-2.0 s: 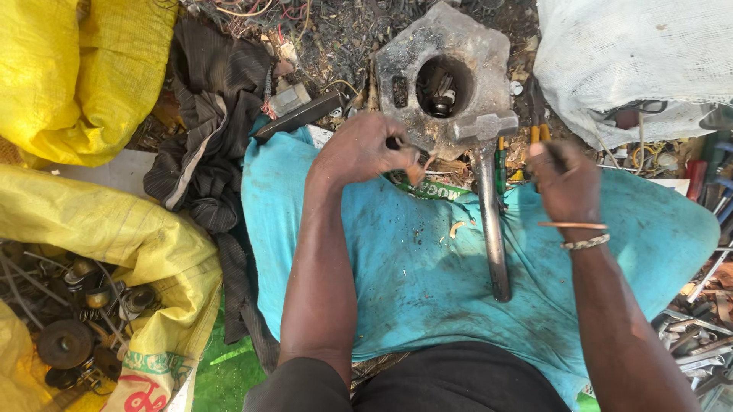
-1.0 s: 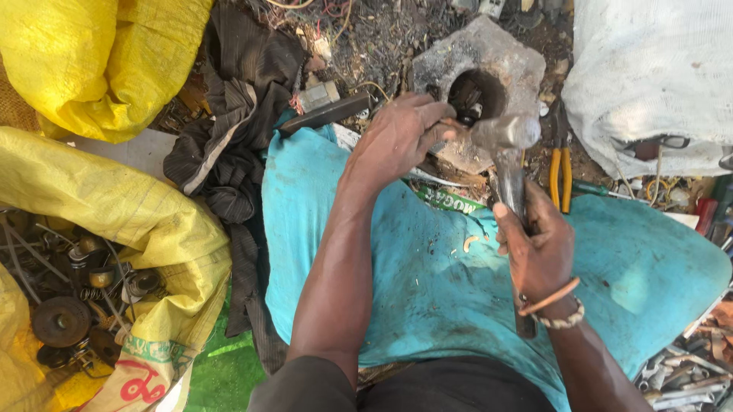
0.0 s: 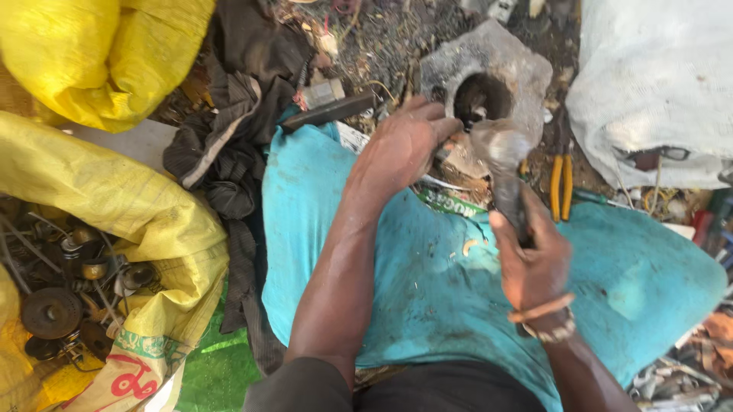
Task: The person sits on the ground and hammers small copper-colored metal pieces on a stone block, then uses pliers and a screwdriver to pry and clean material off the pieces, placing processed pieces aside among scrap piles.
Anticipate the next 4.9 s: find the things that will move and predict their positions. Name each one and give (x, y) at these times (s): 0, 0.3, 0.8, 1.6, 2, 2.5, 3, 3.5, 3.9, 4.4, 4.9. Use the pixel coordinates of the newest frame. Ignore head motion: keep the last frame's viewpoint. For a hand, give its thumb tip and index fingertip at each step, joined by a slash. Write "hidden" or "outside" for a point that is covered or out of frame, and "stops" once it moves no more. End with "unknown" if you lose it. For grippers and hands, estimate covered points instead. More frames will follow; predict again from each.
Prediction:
steel hammer with metal handle: (508, 201) (516, 204) (536, 214) (527, 209) (544, 211) (513, 206) (532, 215) (527, 205) (550, 207) (529, 206) (526, 220)
copper tube piece: (456, 137) (458, 139) (465, 140) (473, 143) (472, 139) (473, 140) (466, 136) (480, 144) (486, 145) (477, 145) (476, 146)
left hand: (438, 144)/(456, 127) (445, 148)/(457, 128) (458, 145)/(458, 129) (451, 149)/(460, 139) (460, 149)/(463, 137) (466, 147)/(461, 141) (453, 148)/(449, 138) (470, 152)/(462, 143) (469, 156)/(469, 148) (469, 151)/(463, 147) (464, 151)/(459, 145)
right hand: (493, 215)/(521, 180) (498, 215)/(529, 181) (521, 228)/(547, 193) (510, 221)/(538, 190) (526, 225)/(558, 191) (501, 215)/(525, 183) (510, 214)/(545, 186) (516, 217)/(540, 184) (529, 216)/(564, 181) (515, 215)/(545, 181) (523, 226)/(536, 201)

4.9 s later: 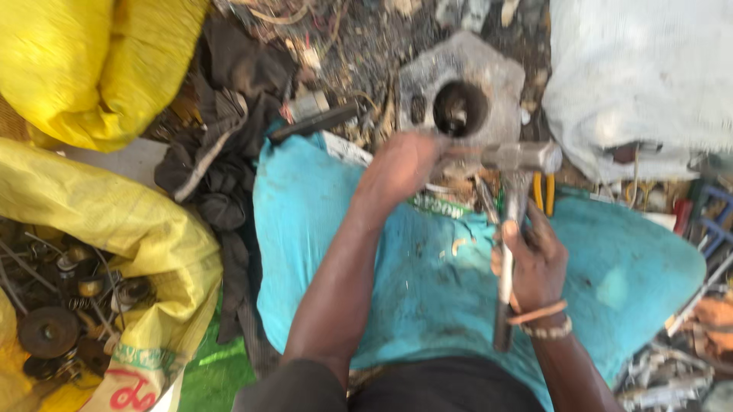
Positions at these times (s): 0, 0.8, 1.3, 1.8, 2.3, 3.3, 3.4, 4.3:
steel hammer with metal handle: (512, 220) (489, 253) stops
yellow-handled pliers: (544, 179) (600, 189) (670, 193) outside outside (644, 276) (678, 294) outside
copper tube piece: (458, 151) (544, 127) (520, 120) (586, 126) (576, 157) (599, 191) (579, 186) (603, 209)
left hand: (447, 156)/(442, 150) (531, 142)/(522, 125) (511, 142)/(513, 115) (577, 151)/(591, 109) (590, 178)/(580, 128) (622, 242)/(573, 170) (597, 240)/(547, 178) (620, 248)/(555, 209)
right hand: (508, 226)/(519, 200) (520, 164)/(534, 166) (551, 180)/(548, 159) (613, 228)/(560, 207) (600, 241)/(557, 227) (495, 252)/(494, 241) (518, 259)/(501, 249) (588, 303)/(542, 310)

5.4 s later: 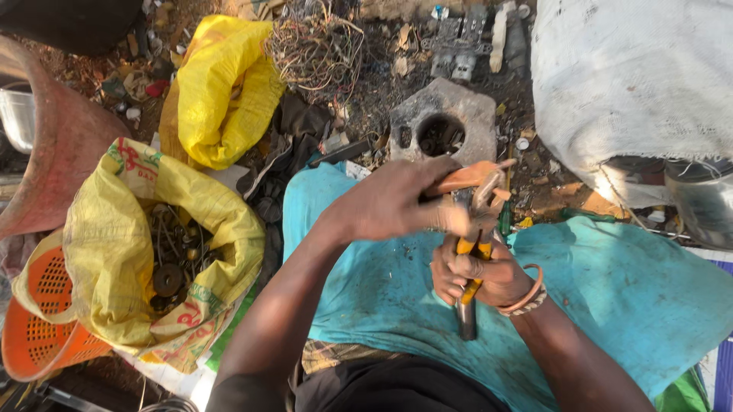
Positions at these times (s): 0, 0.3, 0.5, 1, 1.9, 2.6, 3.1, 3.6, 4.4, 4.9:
yellow-handled pliers: (478, 232) (468, 239) (469, 235) (459, 237) (450, 258) (474, 249) (500, 221) (498, 196) (521, 166) (521, 166)
copper tube piece: (467, 176) (445, 169) (447, 171) (440, 193) (439, 219) (441, 191) (446, 172) (448, 177) (472, 198) (482, 199)
left hand: (463, 202)/(453, 182) (437, 186)/(437, 165) (437, 188)/(429, 173) (415, 218)/(408, 200) (443, 221)/(424, 209) (428, 201)/(422, 186) (441, 179)/(429, 172) (459, 190)/(441, 174) (488, 213)/(472, 196) (491, 201)/(492, 213)
right hand: (468, 263)/(457, 263) (464, 260)/(441, 268) (461, 254)/(439, 258) (422, 252)/(427, 238) (433, 278)/(430, 277) (477, 269)/(448, 261) (500, 216)/(466, 213) (483, 210)/(484, 195) (508, 176)/(501, 184) (508, 170)/(503, 190)

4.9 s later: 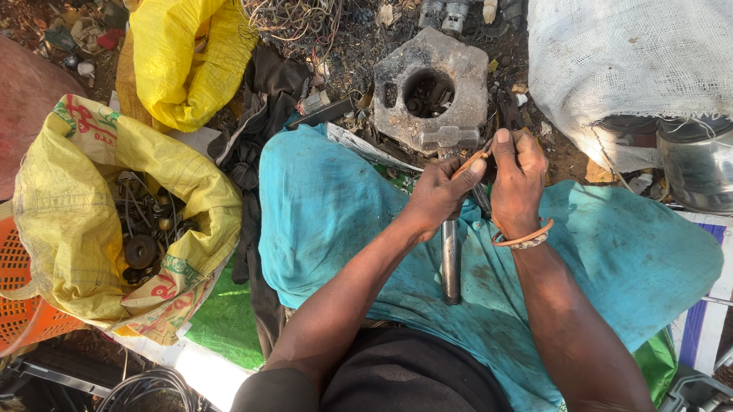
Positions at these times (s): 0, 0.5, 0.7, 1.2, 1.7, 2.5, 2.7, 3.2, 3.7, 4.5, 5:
copper tube piece: (472, 162) (470, 153) (476, 157) (464, 143) (446, 134) (396, 132) (396, 128) (386, 126) (385, 125) stops
left hand: (481, 165)/(481, 178) (460, 149)/(459, 163) (466, 157)/(462, 174) (453, 142)/(459, 158) (434, 142)/(443, 145) (388, 132)/(400, 142) (388, 128)/(400, 140) (378, 127)/(391, 140) stops
right hand: (501, 131)/(494, 153) (503, 137)/(479, 151) (506, 141)/(483, 156) (484, 144)/(472, 150) (498, 139)/(502, 135) (506, 192)/(511, 184) (507, 183)/(518, 187) (509, 176)/(516, 181) (514, 181)/(526, 184) (522, 178)/(530, 175) (441, 181)/(445, 172)

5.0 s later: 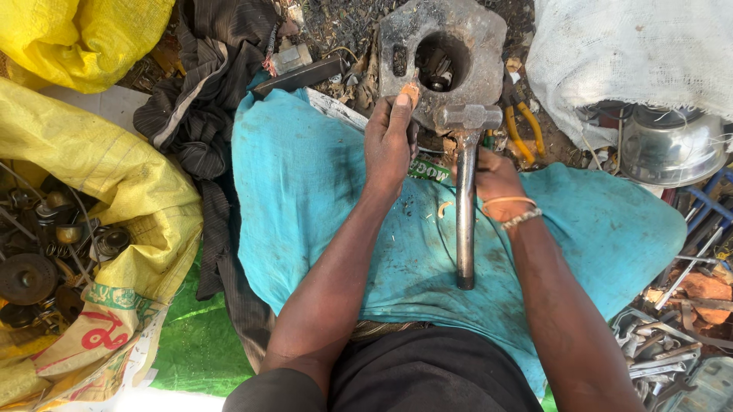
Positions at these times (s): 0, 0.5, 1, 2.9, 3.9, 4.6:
copper tube piece: (410, 94) (404, 97) (404, 95) hidden (512, 163) (519, 169)
left hand: (402, 97)/(414, 112) (398, 98)/(408, 110) (399, 99)/(407, 105) (490, 109)/(491, 100) (499, 167)/(505, 127) (512, 176)/(514, 123)
right hand: (454, 163)/(454, 152) (430, 141)/(432, 125) (485, 167)/(478, 153) (458, 141)/(457, 123) (529, 189)/(532, 163) (534, 190)/(539, 166)

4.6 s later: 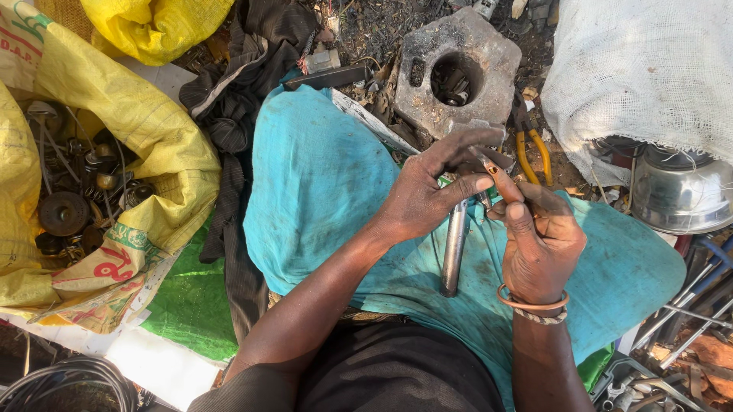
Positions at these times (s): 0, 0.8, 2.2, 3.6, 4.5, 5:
steel hammer with metal handle: (458, 213) (463, 193) (472, 149) (468, 179) stops
copper tube piece: (504, 184) (431, 110) (440, 110) (454, 97) (463, 115) (461, 113)
left hand: (490, 184)/(497, 135) (418, 114)/(421, 96) (414, 111)/(417, 102) (419, 97)/(427, 79) (426, 98)/(440, 82) (424, 101)/(438, 80)
right hand: (516, 206)/(524, 185) (467, 178)/(459, 179) (458, 161)/(482, 131) (484, 159)/(495, 147) (462, 130)/(482, 120) (465, 127)/(480, 118)

